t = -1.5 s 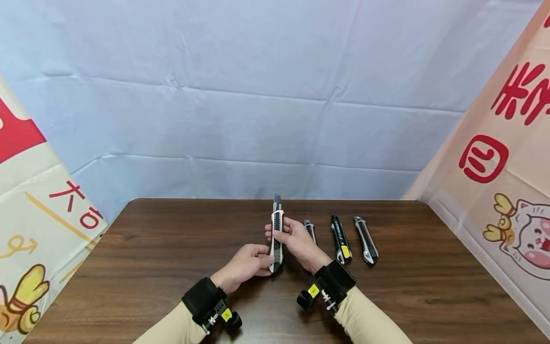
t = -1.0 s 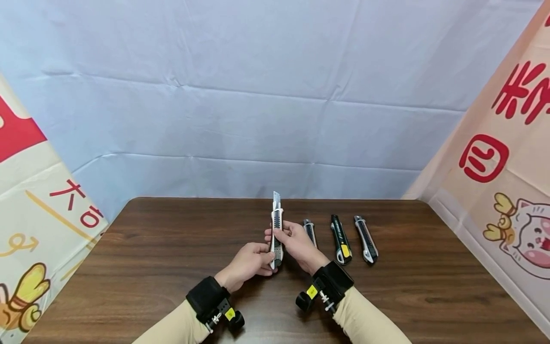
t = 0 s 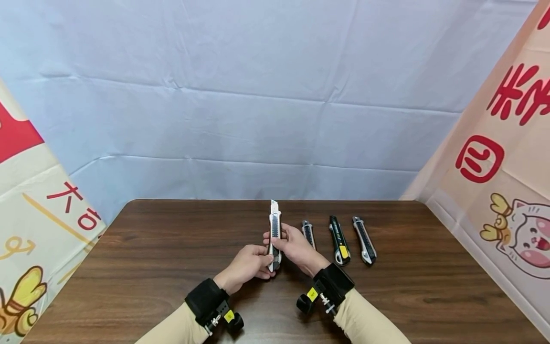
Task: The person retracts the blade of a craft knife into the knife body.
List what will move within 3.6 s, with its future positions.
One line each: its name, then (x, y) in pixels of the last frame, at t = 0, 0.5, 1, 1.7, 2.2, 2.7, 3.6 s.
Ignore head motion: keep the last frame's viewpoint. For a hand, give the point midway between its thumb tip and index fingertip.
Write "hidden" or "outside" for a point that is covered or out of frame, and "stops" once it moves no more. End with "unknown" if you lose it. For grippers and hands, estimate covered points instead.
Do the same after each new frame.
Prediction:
silver and black craft knife: (275, 241) (276, 241) (275, 241) (275, 241) (275, 242) (275, 245) (275, 253)
left hand: (282, 259) (282, 260) (282, 257) (281, 257) (282, 258) (281, 258) (271, 251)
right hand: (277, 232) (277, 234) (277, 234) (276, 235) (277, 237) (278, 241) (282, 246)

